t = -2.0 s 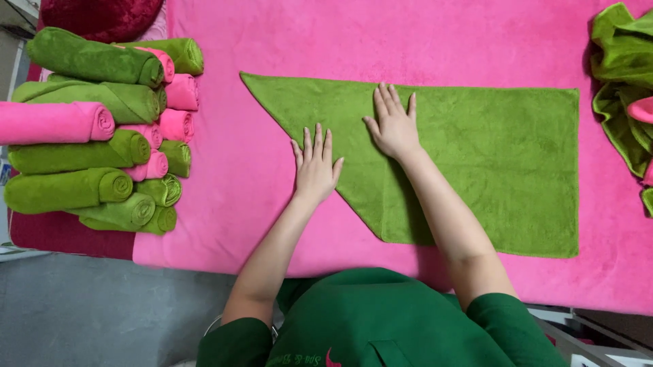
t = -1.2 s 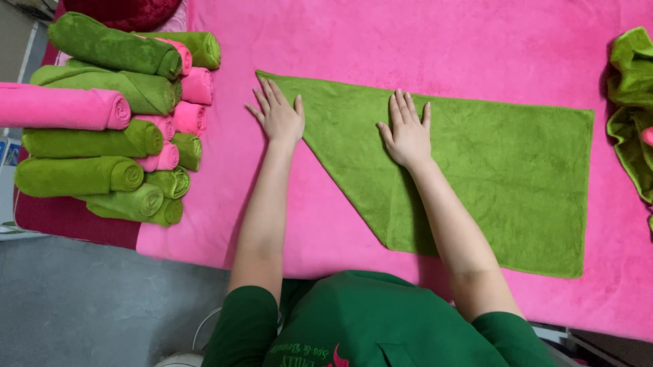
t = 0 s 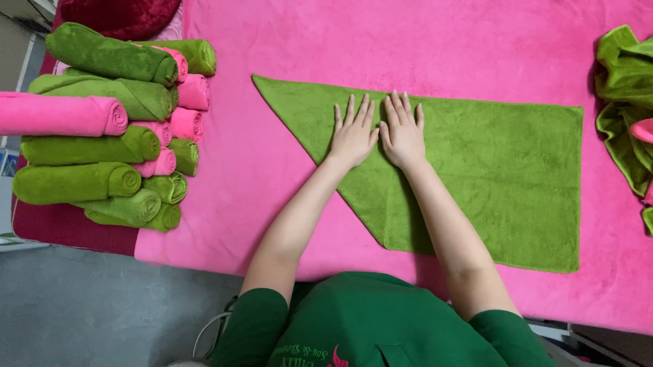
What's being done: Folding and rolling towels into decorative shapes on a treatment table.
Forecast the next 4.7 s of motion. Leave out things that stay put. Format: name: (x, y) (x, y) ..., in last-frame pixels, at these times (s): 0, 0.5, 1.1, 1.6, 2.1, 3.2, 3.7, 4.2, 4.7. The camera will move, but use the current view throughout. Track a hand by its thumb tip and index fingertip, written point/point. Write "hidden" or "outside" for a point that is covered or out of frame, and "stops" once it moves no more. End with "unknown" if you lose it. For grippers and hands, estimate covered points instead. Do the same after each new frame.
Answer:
green towel: (439, 170) (439, 170) (439, 170) (439, 170) (431, 169) (436, 158) (427, 143) (426, 138) (428, 135)
left hand: (379, 128)/(374, 103) (367, 131)/(363, 105) (304, 108)/(291, 86) (364, 208)/(380, 187) (374, 246)/(385, 239) (388, 195)/(393, 188) (388, 107)/(388, 100) (386, 102)/(385, 97) (430, 136)/(431, 121)
right hand: (379, 123)/(385, 97) (374, 124)/(378, 102) (374, 124)/(378, 103) (375, 124)/(378, 104) (439, 155)/(437, 142) (607, 210)/(618, 203) (604, 125)/(609, 121) (583, 116)/(589, 113) (510, 134)/(514, 126)

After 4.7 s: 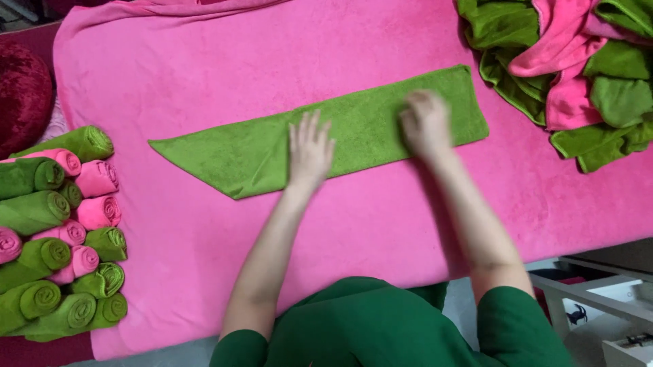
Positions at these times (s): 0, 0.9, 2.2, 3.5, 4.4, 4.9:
green towel: (337, 136) (337, 136) (328, 139) (315, 142) stops
left hand: (333, 137)/(330, 122) (346, 143)/(338, 120) (243, 194)/(238, 189) (306, 207)/(274, 176) (310, 222)/(276, 178) (301, 222)/(274, 179)
right hand: (404, 110)/(404, 101) (414, 100)/(427, 79) (412, 103)/(428, 77) (276, 182)/(264, 163) (280, 189)/(267, 167) (340, 180)/(343, 153)

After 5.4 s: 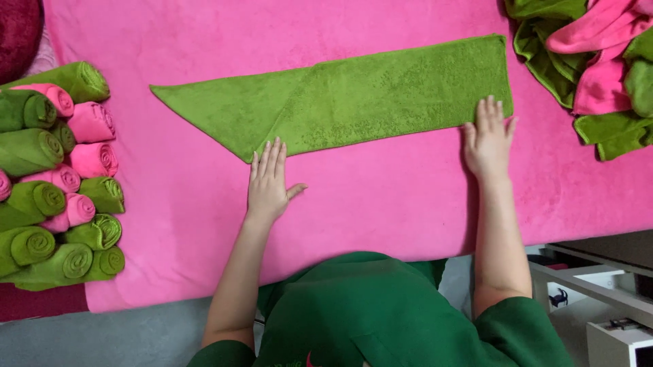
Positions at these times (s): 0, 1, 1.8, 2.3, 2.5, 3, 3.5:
left hand: (310, 190)/(284, 145) (348, 109)/(333, 77) (344, 109)/(332, 83) (339, 107)/(329, 84) (326, 101)/(322, 79) (308, 96)/(308, 74) (268, 98)/(271, 75)
right hand: (465, 121)/(479, 99) (445, 66)/(467, 41) (347, 123)/(340, 93) (406, 75)/(429, 50) (330, 103)/(337, 72) (409, 82)/(432, 58) (294, 116)/(289, 87)

